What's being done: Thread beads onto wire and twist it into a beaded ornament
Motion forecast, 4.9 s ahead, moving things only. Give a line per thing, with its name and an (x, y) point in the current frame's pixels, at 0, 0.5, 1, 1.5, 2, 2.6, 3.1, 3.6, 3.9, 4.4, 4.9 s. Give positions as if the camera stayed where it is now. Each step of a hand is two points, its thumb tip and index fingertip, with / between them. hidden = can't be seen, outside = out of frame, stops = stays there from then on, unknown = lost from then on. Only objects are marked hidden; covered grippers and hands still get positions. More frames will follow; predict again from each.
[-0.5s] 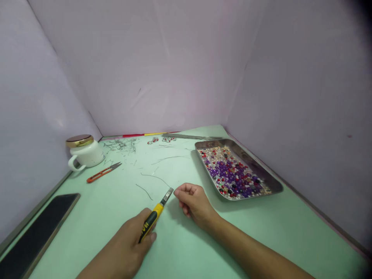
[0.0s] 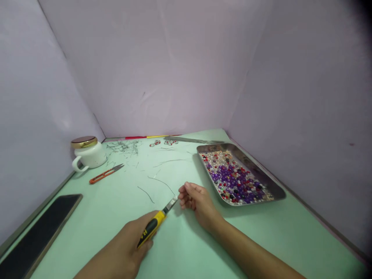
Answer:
yellow and black pliers: (159, 219) (156, 213) (159, 214) (160, 219) (159, 210) (161, 217) (160, 219) (158, 210) (160, 222) (159, 211) (159, 223)
thin curved wire: (164, 184) (159, 177) (162, 178) (165, 186) (164, 178) (167, 184) (164, 183) (165, 179) (165, 188) (162, 180) (166, 197)
left hand: (153, 237)/(162, 214) (158, 228)/(169, 223) (151, 237)/(162, 221) (160, 248)/(166, 242) (142, 238)/(158, 205) (157, 245)/(166, 232) (159, 247)/(168, 236) (138, 239)/(156, 203) (158, 252)/(165, 243) (144, 239)/(158, 207) (157, 251)/(165, 236)
right hand: (186, 182)/(181, 192) (174, 197)/(173, 204) (176, 200)/(178, 207) (177, 197)/(178, 203) (175, 198)/(179, 202) (177, 198)/(180, 203) (177, 198)/(178, 203) (175, 198)/(178, 202) (176, 198)/(178, 203) stops

